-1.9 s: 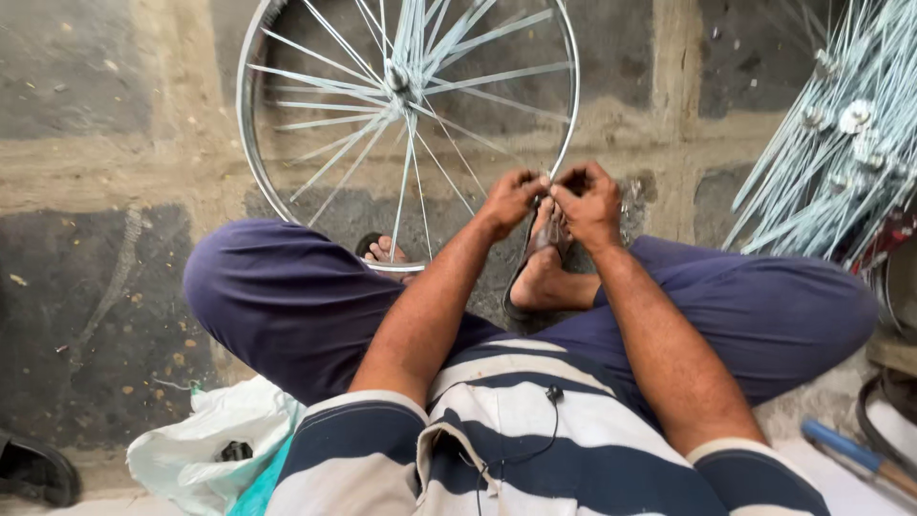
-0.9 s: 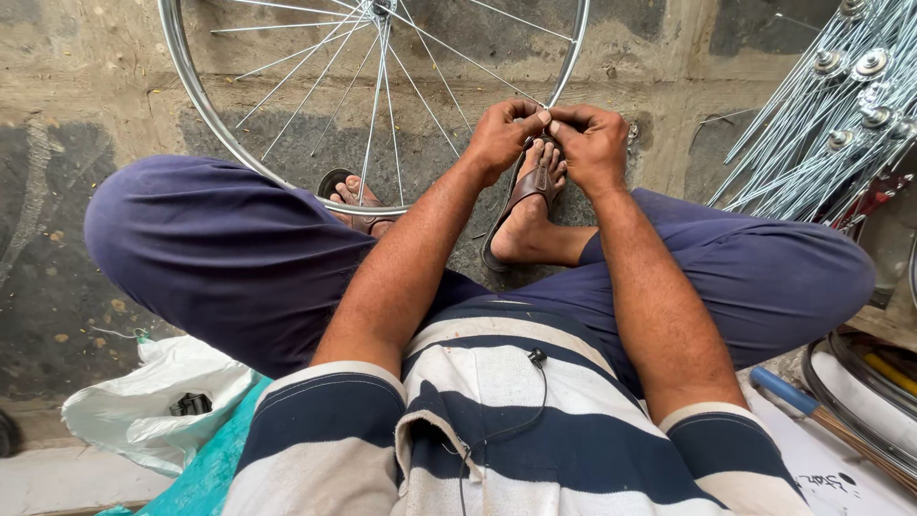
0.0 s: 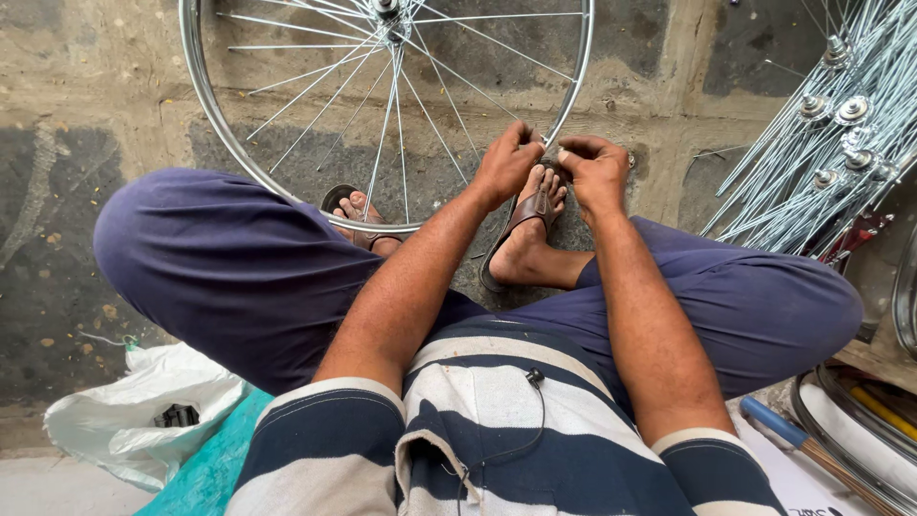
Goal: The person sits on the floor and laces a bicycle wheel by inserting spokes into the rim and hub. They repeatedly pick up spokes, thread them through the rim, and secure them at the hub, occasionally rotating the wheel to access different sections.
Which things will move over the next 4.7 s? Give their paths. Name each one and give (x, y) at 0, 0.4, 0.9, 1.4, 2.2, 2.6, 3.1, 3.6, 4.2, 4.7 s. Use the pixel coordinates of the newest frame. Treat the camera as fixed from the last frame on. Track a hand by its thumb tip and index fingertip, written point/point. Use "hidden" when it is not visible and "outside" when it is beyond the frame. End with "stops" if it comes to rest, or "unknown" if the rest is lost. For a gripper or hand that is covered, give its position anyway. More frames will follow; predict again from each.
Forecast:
silver spoked bicycle wheel: (388, 29) (391, 33) (385, 41) (378, 43) (378, 24) (371, 22) (371, 22) (370, 15) (376, 19) (377, 8)
left hand: (537, 150)/(533, 144) (478, 138)/(451, 99) (520, 139)/(517, 145) (523, 133)/(517, 142) (527, 131)/(522, 141) (536, 136)/(527, 139) (539, 132)/(529, 145) (530, 131)/(528, 120) (520, 149)/(525, 144) (528, 155)/(537, 128)
right hand: (563, 155)/(565, 142) (558, 135)/(563, 129) (559, 152)/(560, 142) (533, 160)/(555, 150) (541, 154)/(557, 149) (536, 149)/(539, 140) (538, 150)/(540, 141) (541, 162)/(540, 140) (539, 160)/(540, 155) (536, 161)/(544, 147)

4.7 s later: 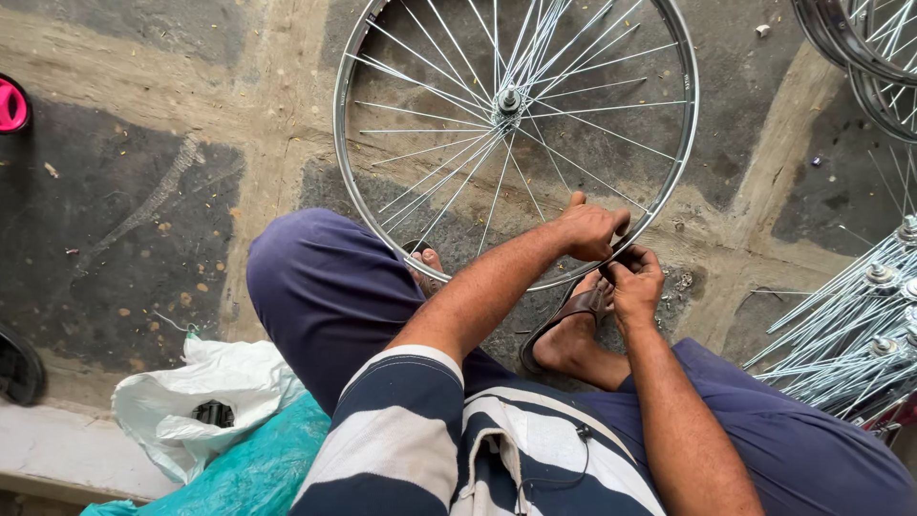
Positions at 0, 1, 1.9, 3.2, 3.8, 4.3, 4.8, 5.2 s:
left hand: (607, 252)/(620, 231) (615, 252)/(618, 232) (531, 169)/(507, 144) (524, 199)/(508, 183) (471, 138)/(475, 135) (547, 174)/(543, 181) (463, 107)/(473, 101) (489, 171)/(483, 174)
right hand: (612, 259)/(621, 249) (611, 261)/(620, 247) (617, 245)/(624, 246) (598, 250)/(620, 250) (590, 251)/(608, 238) (523, 271)/(541, 230) (541, 290)/(544, 251) (543, 283)/(547, 245)

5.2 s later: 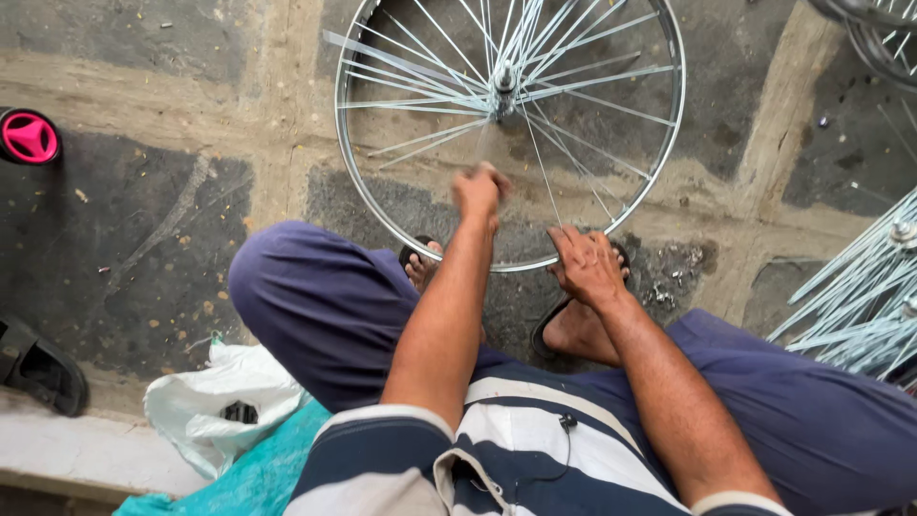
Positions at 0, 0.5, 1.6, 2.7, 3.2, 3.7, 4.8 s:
silver spoked bicycle wheel: (504, 92) (519, 85) (540, 97) (548, 92) (526, 121) stops
left hand: (486, 161)/(481, 164) (570, 226)/(557, 222) (604, 237)/(600, 242) (613, 232)/(607, 235) (618, 223)/(614, 230) (622, 220)/(612, 225) (621, 222)/(614, 232)
right hand: (552, 268)/(551, 230) (607, 316)/(600, 272) (719, 262)/(727, 259) (723, 278)/(729, 280) outside (646, 246)/(659, 235) (631, 242)/(647, 237)

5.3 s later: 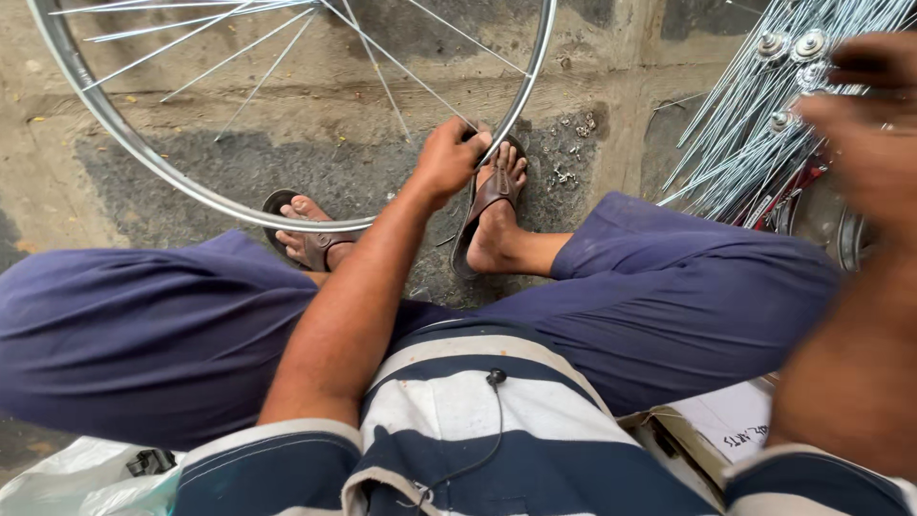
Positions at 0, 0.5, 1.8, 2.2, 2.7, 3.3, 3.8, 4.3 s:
silver spoked bicycle wheel: (304, 11) outside outside outside outside outside outside outside
left hand: (489, 135)/(486, 136) (502, 135)/(483, 141) (515, 118)/(508, 112) (498, 127)/(478, 138) (485, 128)/(483, 135) (484, 141)/(488, 142) (489, 136)/(491, 137) (475, 139)/(473, 125)
right hand: (802, 104)/(840, 66) (598, 162)/(608, 155) (670, 100)/(682, 94) (786, 162)/(798, 162) (504, 161)/(508, 158) (491, 151)/(495, 146) (500, 147)/(500, 139) (513, 127)/(515, 117)

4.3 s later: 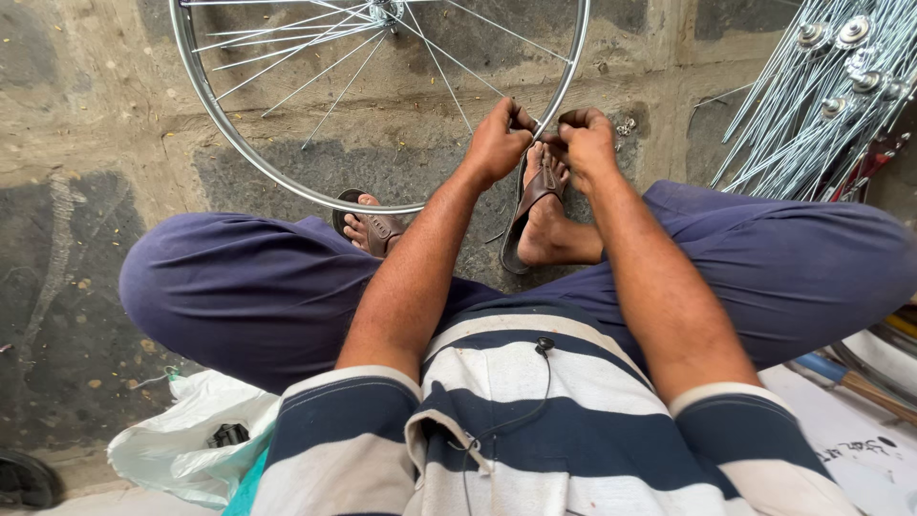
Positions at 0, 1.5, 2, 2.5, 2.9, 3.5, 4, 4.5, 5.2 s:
silver spoked bicycle wheel: (384, 17) (367, 46) (367, 29) (348, 7) (344, 7) (349, 30) (349, 26) (346, 20) (379, 17)
left hand: (527, 137)/(525, 126) (516, 127)/(513, 140) (520, 128)/(522, 133) (513, 131)/(501, 138) (515, 131)/(494, 134) (517, 154)/(522, 133) (525, 148)/(528, 126) (528, 132)/(529, 116) outside
right hand: (562, 126)/(563, 118) (530, 152)/(543, 144) (530, 147)/(531, 141) (519, 147)/(520, 139) (521, 146)/(518, 140) (526, 160)/(531, 139) (532, 157)/(536, 137) (533, 146)/(538, 125) (533, 132)/(562, 117)

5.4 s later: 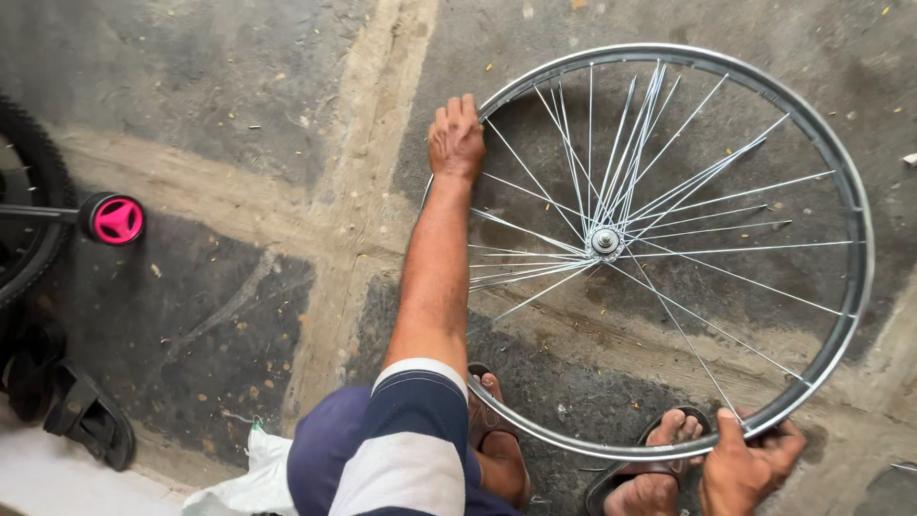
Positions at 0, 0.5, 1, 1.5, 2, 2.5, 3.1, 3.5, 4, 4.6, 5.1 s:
silver spoked bicycle wheel: (610, 244) (606, 245) (600, 251) (596, 260) (593, 262) (587, 266) (582, 268) (582, 273) (592, 271) stops
left hand: (470, 117)/(470, 104) (481, 131)/(473, 109) (483, 118)/(485, 99) (500, 102)/(513, 88) (546, 76)/(561, 69) (601, 67)/(617, 63) (649, 78)/(675, 70) (675, 84)/(690, 89) (743, 114)/(751, 124) (783, 181)/(777, 187) (783, 182)/(767, 194)
right hand: (725, 416)/(764, 419) (719, 409)/(753, 411) (717, 412)/(754, 411) (717, 413)/(752, 409) (714, 411)/(751, 405) (709, 416)/(743, 408) (699, 418)/(734, 410) (700, 421)/(732, 414) (705, 417)/(732, 408) (694, 423)/(719, 415) (696, 424)/(722, 415)

